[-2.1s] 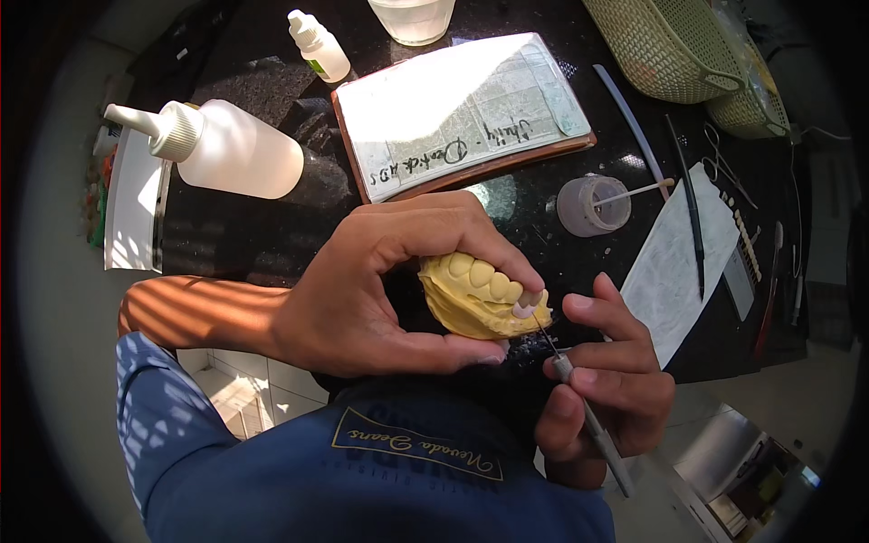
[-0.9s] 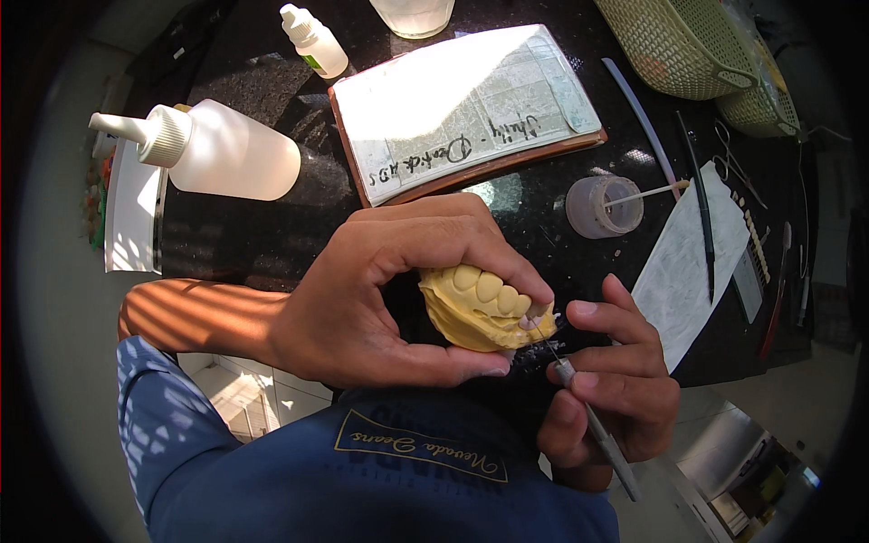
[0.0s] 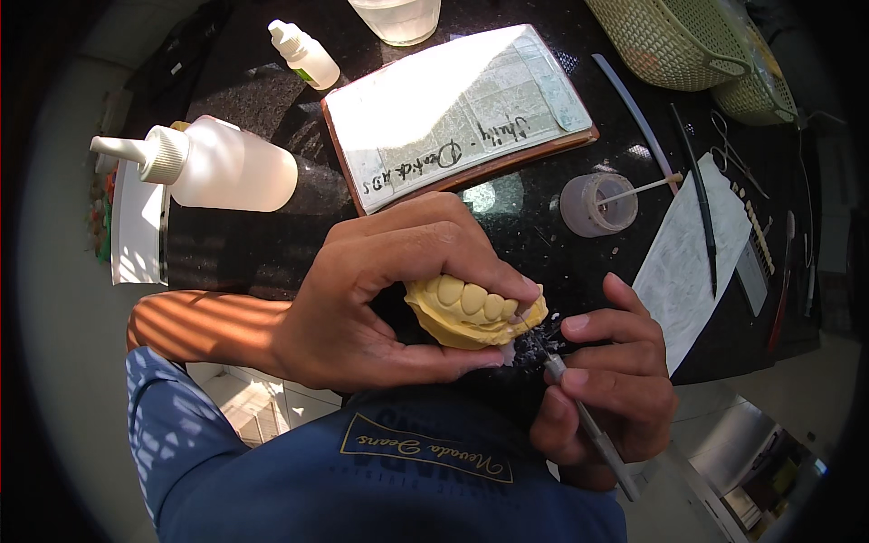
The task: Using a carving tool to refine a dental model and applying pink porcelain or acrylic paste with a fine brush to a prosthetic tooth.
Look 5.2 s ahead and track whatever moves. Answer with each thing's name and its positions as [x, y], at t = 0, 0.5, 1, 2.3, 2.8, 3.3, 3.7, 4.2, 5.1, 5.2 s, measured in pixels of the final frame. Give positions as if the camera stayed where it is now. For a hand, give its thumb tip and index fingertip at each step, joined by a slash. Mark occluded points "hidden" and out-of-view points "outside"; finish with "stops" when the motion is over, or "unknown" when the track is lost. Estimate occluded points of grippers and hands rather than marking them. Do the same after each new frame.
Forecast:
metal carving knife: [585, 415] [584, 416] [600, 408] [621, 392] [607, 420] [625, 418] [627, 419] [608, 419] [592, 420] [592, 420]
right hand: [530, 379]/[569, 377] [531, 382]/[574, 376] [552, 378]/[591, 367] [573, 395]/[619, 374] [554, 405]/[611, 400] [578, 407]/[636, 406] [598, 430]/[635, 401] [565, 403]/[611, 400] [547, 405]/[586, 398] [546, 407]/[586, 397]

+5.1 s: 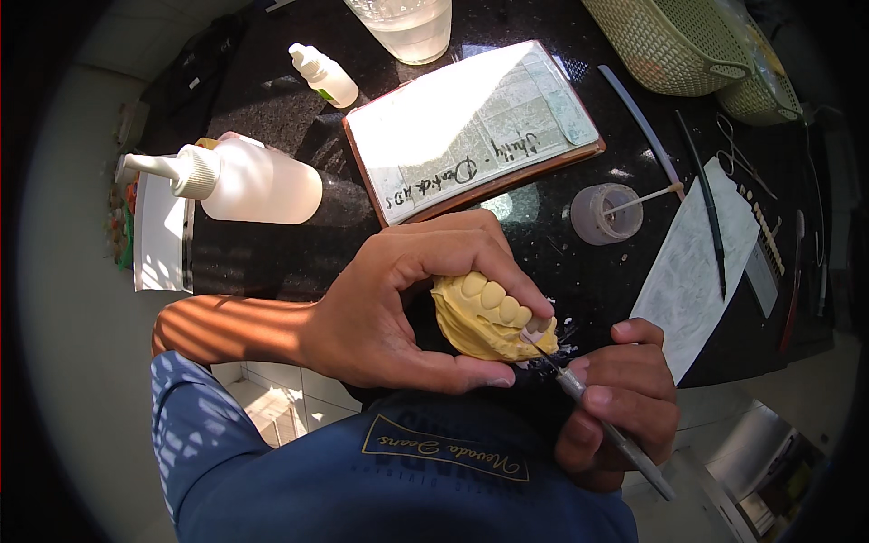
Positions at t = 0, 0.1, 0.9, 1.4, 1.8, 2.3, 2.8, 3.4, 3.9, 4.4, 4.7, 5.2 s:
metal carving knife: [600, 418] [600, 418] [610, 414] [603, 417] [602, 417] [602, 416] [601, 418] [618, 404] [616, 421] [603, 432] stops
left hand: [502, 386]/[538, 309] [502, 387]/[538, 312] [497, 389]/[531, 310] [499, 382]/[526, 298] [498, 377]/[528, 297] [499, 376]/[529, 296] [498, 375]/[526, 296] [497, 377]/[529, 298] [493, 406]/[532, 333] [493, 413]/[532, 335] stops
right hand: [559, 405]/[594, 396] [557, 406]/[594, 396] [566, 401]/[607, 394] [557, 400]/[596, 393] [553, 397]/[590, 389] [552, 395]/[589, 388] [551, 394]/[587, 387] [562, 398]/[606, 389] [566, 401]/[609, 394] [550, 420]/[582, 402] [545, 418]/[573, 401] [544, 413]/[573, 400]

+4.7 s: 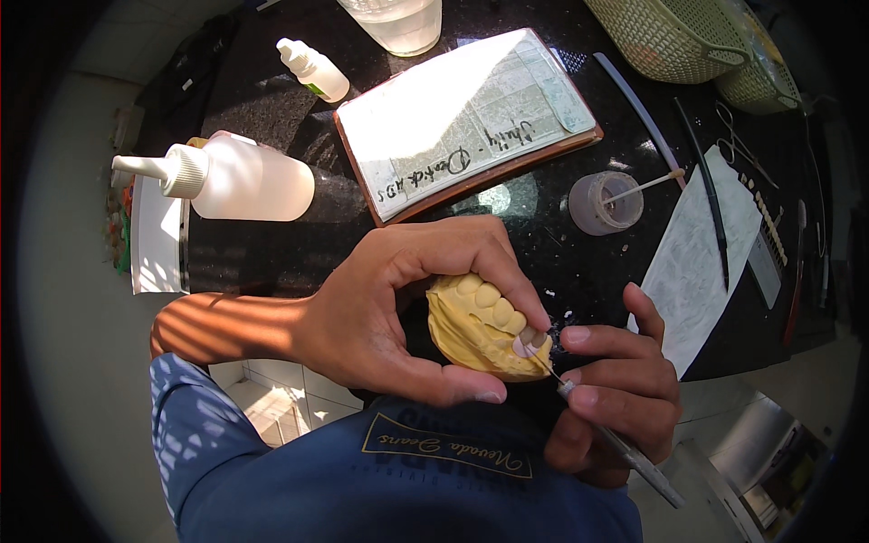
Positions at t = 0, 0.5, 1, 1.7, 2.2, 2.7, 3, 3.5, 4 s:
yellow dental model: [485, 330] [485, 329] [491, 343] [502, 325] [487, 342] [486, 345] [484, 344] [474, 342] [464, 352]
metal carving knife: [604, 429] [605, 429] [666, 417] [633, 401] [604, 421] [595, 418] [593, 418] [606, 406] [547, 417]
left hand: [494, 412]/[532, 326] [496, 411]/[534, 325] [487, 423]/[531, 343] [507, 391]/[535, 313] [498, 376]/[498, 322] [499, 379]/[499, 329] [497, 377]/[496, 331] [494, 372]/[484, 318] [509, 374]/[466, 330]
right hand: [547, 416]/[576, 398] [546, 410]/[576, 397] [601, 404]/[639, 383] [595, 396]/[632, 375] [563, 396]/[602, 383] [552, 398]/[587, 388] [543, 398]/[580, 384] [559, 404]/[601, 392] [522, 414]/[553, 410]

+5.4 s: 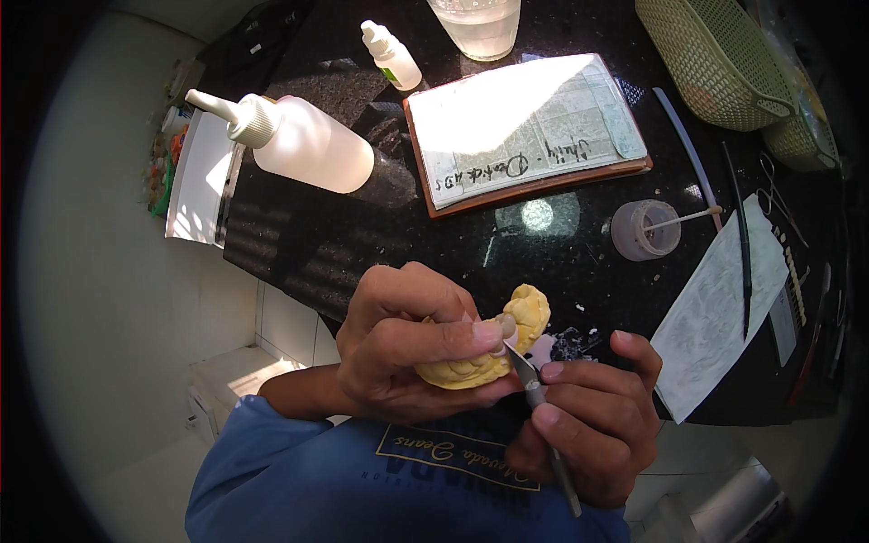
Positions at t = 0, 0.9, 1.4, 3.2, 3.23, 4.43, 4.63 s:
metal carving knife: [546, 424] [631, 414] [597, 456] [542, 481] [543, 483] [540, 486] [572, 476]
left hand: [517, 386]/[497, 335] [515, 385]/[503, 318] [513, 403]/[519, 344] [522, 373]/[474, 366] [521, 372]/[473, 366] [509, 368]/[461, 359] [511, 390]/[495, 341]
right hand: [527, 412]/[546, 409] [576, 423]/[628, 400] [569, 412]/[599, 404] [512, 454]/[554, 447] [512, 451]/[552, 444] [517, 456]/[550, 450] [559, 457]/[607, 434]

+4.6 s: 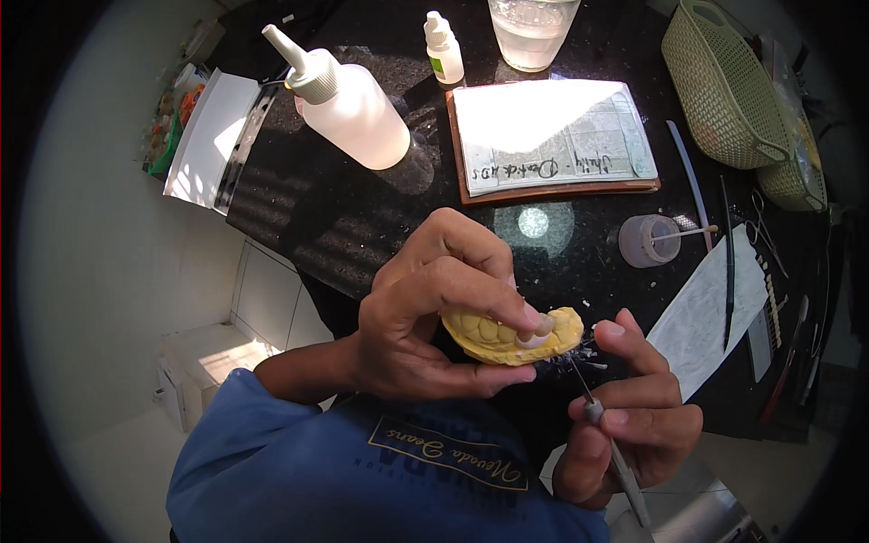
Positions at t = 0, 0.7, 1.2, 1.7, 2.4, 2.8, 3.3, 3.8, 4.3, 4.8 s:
yellow dental model: [512, 337] [519, 347] [513, 347] [520, 339] [540, 363] [524, 288] [506, 274] [513, 277] [509, 279] [525, 278]
metal carving knife: [610, 441] [608, 445] [606, 444] [766, 411] [696, 318] stops
dark fine brush: [730, 261] [730, 261] [730, 261] [730, 261] [730, 261] [737, 264] [777, 255] hidden outside [768, 375]
left hand: [529, 374]/[533, 320] [533, 385]/[543, 332] [528, 382]/[539, 332] [527, 387]/[538, 329] [540, 415]/[581, 337] [541, 336]/[551, 236] [533, 330]/[532, 234] [527, 326]/[534, 246] [527, 328]/[534, 254] [534, 325]/[544, 246]
right hand: [580, 435]/[624, 414] [569, 421]/[605, 402] [572, 421]/[607, 401] [755, 385]/[757, 364] [745, 338]/[756, 311] [743, 295]/[754, 266] [772, 287]/[778, 274] unknown

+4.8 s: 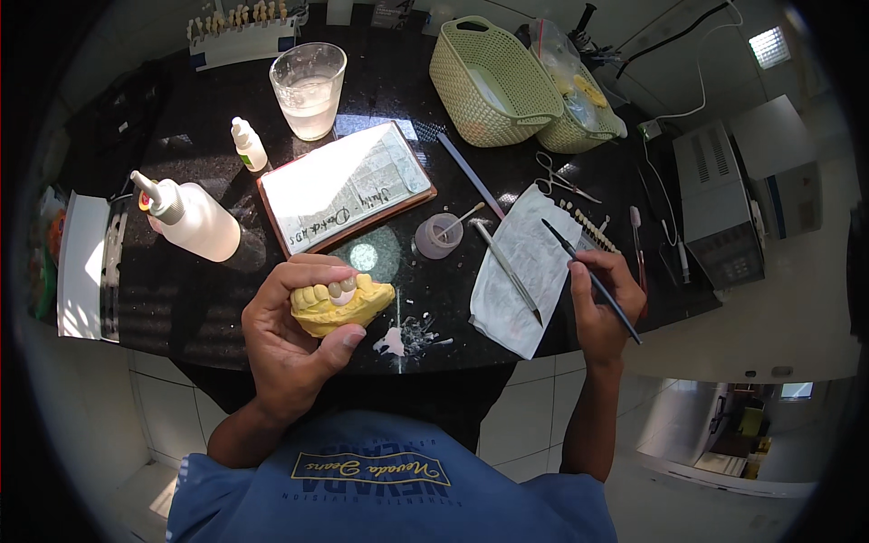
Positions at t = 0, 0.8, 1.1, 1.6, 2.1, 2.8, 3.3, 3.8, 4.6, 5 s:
yellow dental model: [339, 304] [400, 343] [399, 325] [357, 297] [347, 289] [352, 314] [354, 322] stops
dark fine brush: [593, 278] [535, 320] [494, 322] [438, 366] [460, 363] [465, 347] [440, 365] [436, 363] [436, 371] [439, 377]
left hand: [361, 333]/[344, 277] [425, 370]/[410, 302] [435, 367]/[405, 272] [374, 335]/[343, 241] [352, 296]/[352, 246] [366, 326]/[342, 258] [372, 325]/[339, 267] [369, 334]/[345, 263] [370, 324]/[338, 267] [368, 321]/[338, 266]
right hand: [578, 264]/[584, 257] [484, 354]/[496, 298] [445, 347]/[466, 303] [381, 336]/[398, 320] [442, 387]/[429, 332] [451, 339]/[457, 311] [418, 360]/[425, 339] [410, 361]/[420, 343] [406, 366]/[410, 346] [409, 372]/[417, 361]

